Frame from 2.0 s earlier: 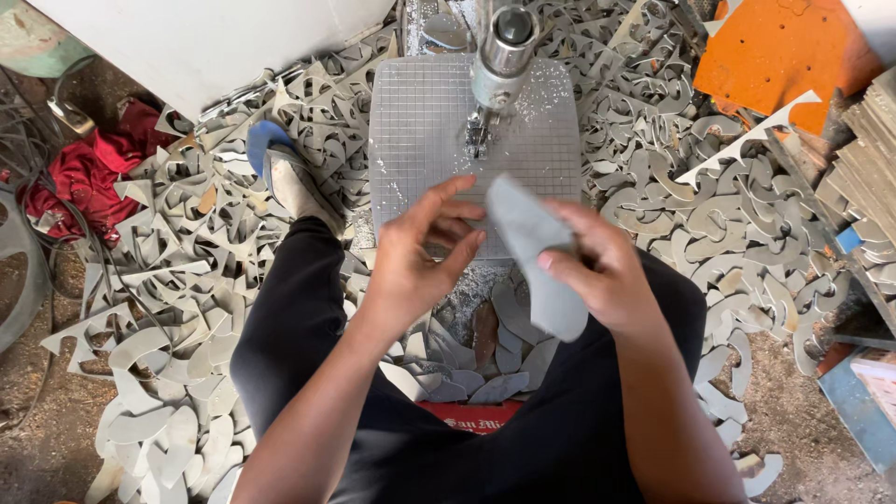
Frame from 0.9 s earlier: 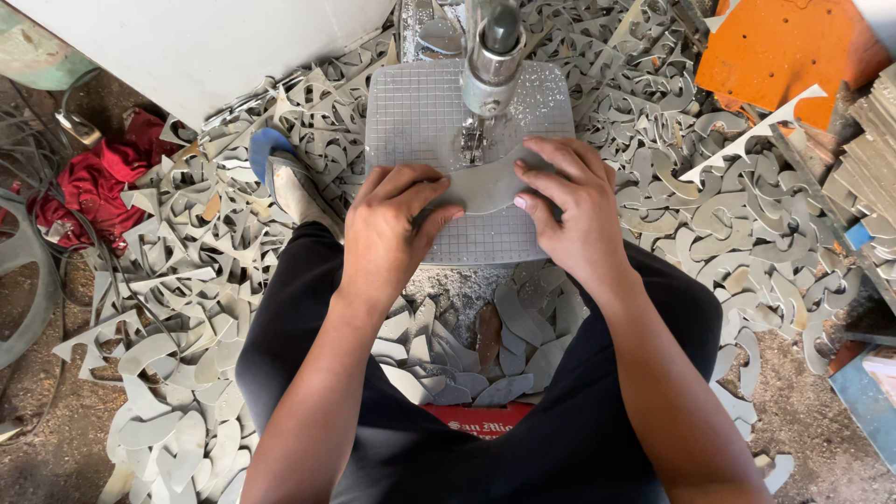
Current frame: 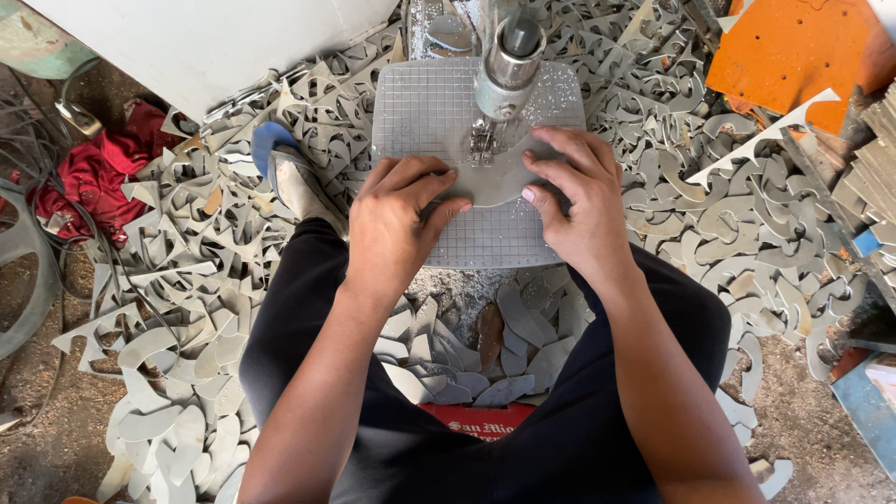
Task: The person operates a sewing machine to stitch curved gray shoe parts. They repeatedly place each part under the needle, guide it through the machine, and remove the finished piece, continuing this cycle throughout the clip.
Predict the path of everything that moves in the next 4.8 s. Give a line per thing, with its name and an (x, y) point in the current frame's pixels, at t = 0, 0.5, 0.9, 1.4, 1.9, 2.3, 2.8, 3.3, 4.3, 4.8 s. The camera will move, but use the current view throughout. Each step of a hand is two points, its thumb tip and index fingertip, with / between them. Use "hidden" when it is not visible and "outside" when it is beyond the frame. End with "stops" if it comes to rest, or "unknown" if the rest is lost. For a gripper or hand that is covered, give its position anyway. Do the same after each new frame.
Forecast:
left hand: (467, 207)/(452, 178) (464, 203)/(449, 174) (463, 199)/(451, 168) (457, 189)/(446, 155) (502, 189)/(433, 130) (511, 185)/(435, 115) (505, 188)/(445, 103) (498, 185)/(448, 101) (499, 189)/(465, 100) (492, 187)/(481, 105)
right hand: (527, 194)/(527, 164) (525, 194)/(526, 165) (522, 193)/(527, 166) (515, 196)/(526, 177) (510, 205)/(519, 182) (522, 208)/(517, 179) (512, 217)/(541, 173) (496, 217)/(537, 187) (512, 228)/(530, 194) (498, 231)/(521, 201)

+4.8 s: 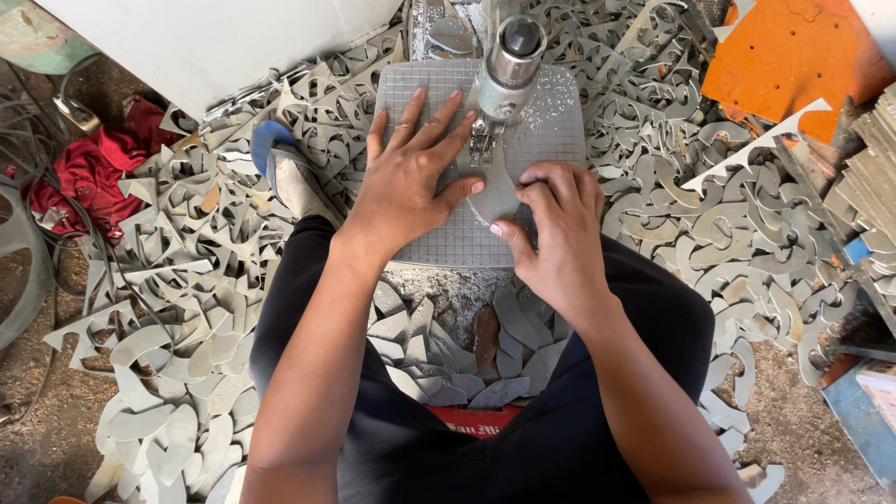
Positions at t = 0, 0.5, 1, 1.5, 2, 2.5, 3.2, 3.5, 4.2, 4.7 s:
curved gray shoe part: (484, 167) (484, 164) (482, 158) (481, 152) (481, 147) (483, 145) (486, 141) (488, 139) (489, 134) (491, 132)
left hand: (491, 187)/(482, 106) (481, 178)/(476, 113) (468, 211)/(459, 146) (470, 216)/(456, 149) (482, 211)/(461, 135) (475, 208)/(457, 128) (469, 199)/(450, 129) (466, 196)/(449, 130) (467, 191)/(447, 130) (465, 182)/(446, 128)
right hand: (497, 230)/(520, 201) (477, 225)/(523, 169) (474, 222)/(512, 159) (474, 226)/(504, 147) (483, 227)/(505, 140) (483, 224)/(509, 145) (482, 221)/(506, 141) (483, 220)/(507, 141) (482, 214)/(508, 138) (481, 211)/(508, 135)

